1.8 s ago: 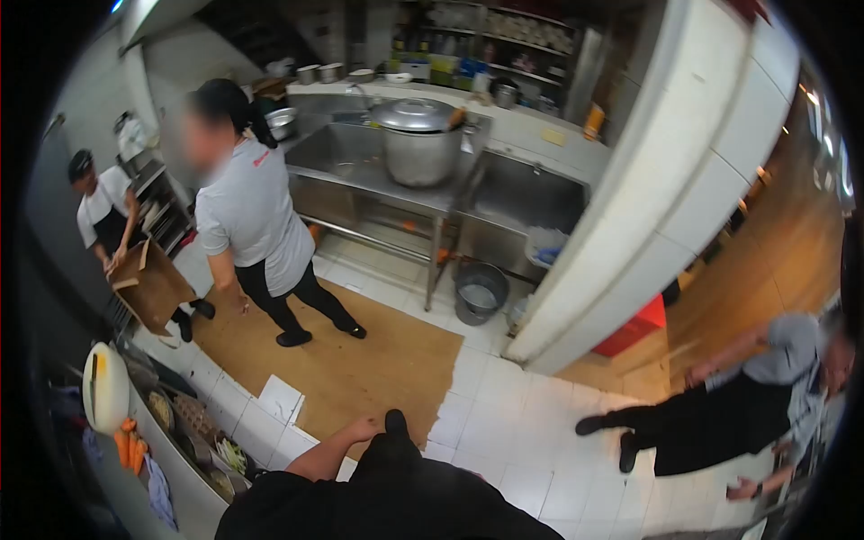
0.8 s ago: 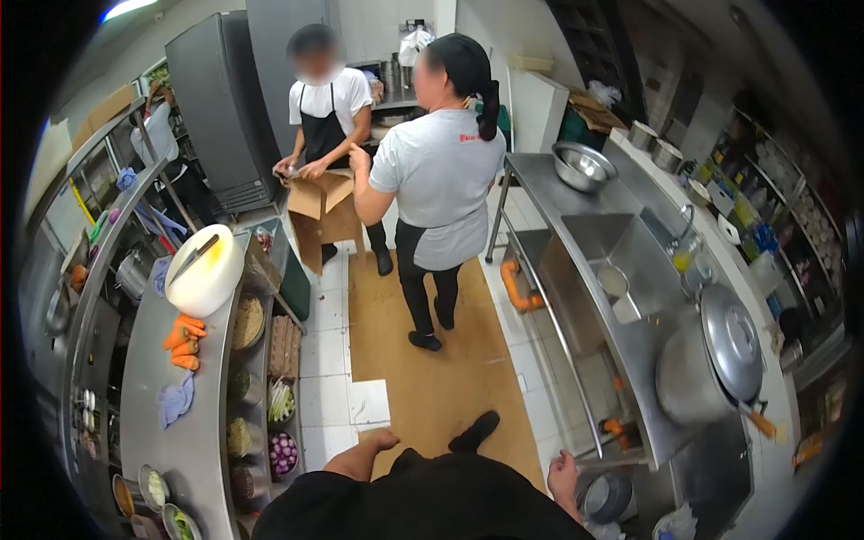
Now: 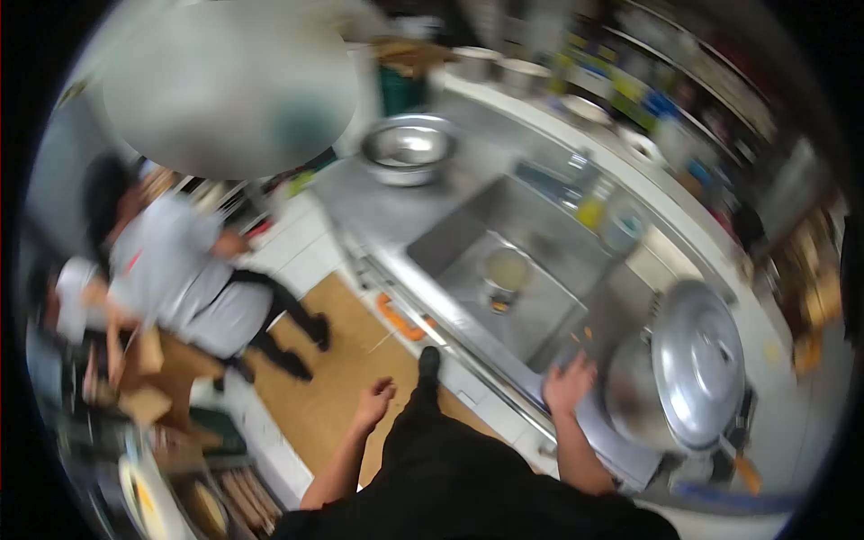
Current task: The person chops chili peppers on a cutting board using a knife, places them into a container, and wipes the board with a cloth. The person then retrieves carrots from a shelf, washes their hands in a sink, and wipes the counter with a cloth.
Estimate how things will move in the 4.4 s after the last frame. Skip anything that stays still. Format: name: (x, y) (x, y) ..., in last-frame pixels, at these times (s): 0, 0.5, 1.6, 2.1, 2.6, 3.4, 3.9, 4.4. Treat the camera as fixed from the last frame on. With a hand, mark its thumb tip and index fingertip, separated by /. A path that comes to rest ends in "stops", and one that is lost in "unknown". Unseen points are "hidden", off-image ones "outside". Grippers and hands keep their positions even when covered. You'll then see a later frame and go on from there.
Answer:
blue-green sponge: (625, 227) (625, 227) (625, 227) (625, 227) (625, 227) (636, 215) (539, 226) (594, 227)
left hand: (393, 382)/(392, 377) (486, 261)/(491, 261) (569, 202)/(578, 208) (570, 209)/(572, 212) (553, 226)/(551, 231) (552, 206)/(554, 213) (536, 208)/(547, 218) (565, 192)/(573, 198)
right hand: (558, 366)/(585, 353) (556, 198)/(573, 205) (570, 212)/(563, 215) (558, 205)/(557, 211) (581, 200)/(588, 198) (638, 205)/(644, 217) (540, 210)/(545, 214) (592, 209)/(598, 214)

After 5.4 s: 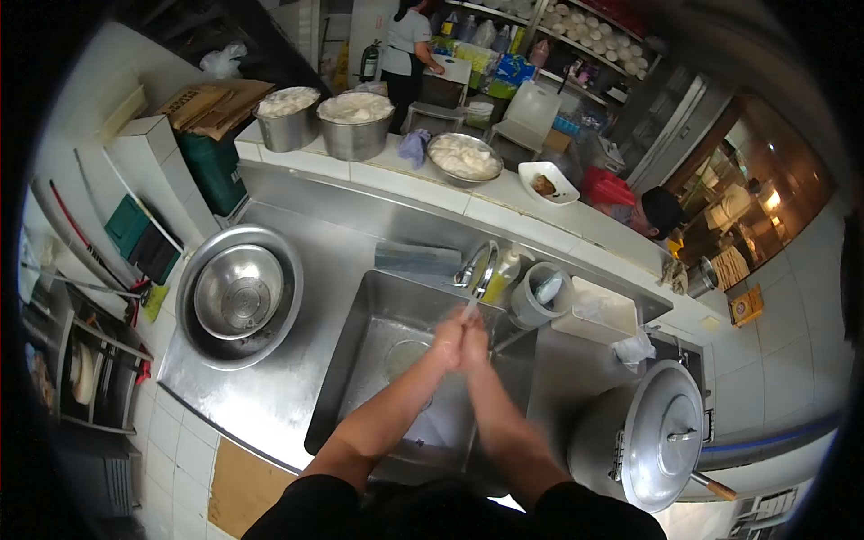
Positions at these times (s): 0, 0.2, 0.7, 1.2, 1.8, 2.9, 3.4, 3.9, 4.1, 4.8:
left hand: (470, 304)/(477, 305) (473, 320)/(468, 315) (452, 324)/(448, 320) (458, 328)/(448, 319) (453, 319)/(458, 322) (457, 314)/(458, 297) (482, 456)/(478, 446) (495, 503)/(479, 506) outside outside
right hand: (477, 303)/(460, 304) (469, 309)/(452, 312) (415, 363)/(436, 342) (451, 314)/(432, 316) (453, 313)/(436, 317) (461, 449)/(458, 454) (427, 455)/(431, 439) outside/(451, 518) outside outside

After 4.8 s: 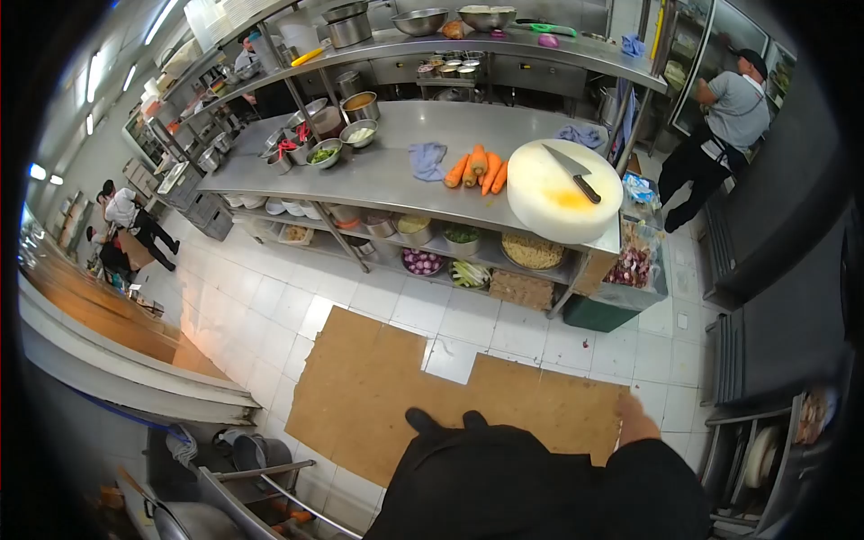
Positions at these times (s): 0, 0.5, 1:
left hand: (384, 491)/(382, 497) (384, 298)/(378, 282) (411, 149)/(409, 130)
right hand: (613, 404)/(619, 400) (538, 345)/(539, 349) (559, 295)/(562, 303)

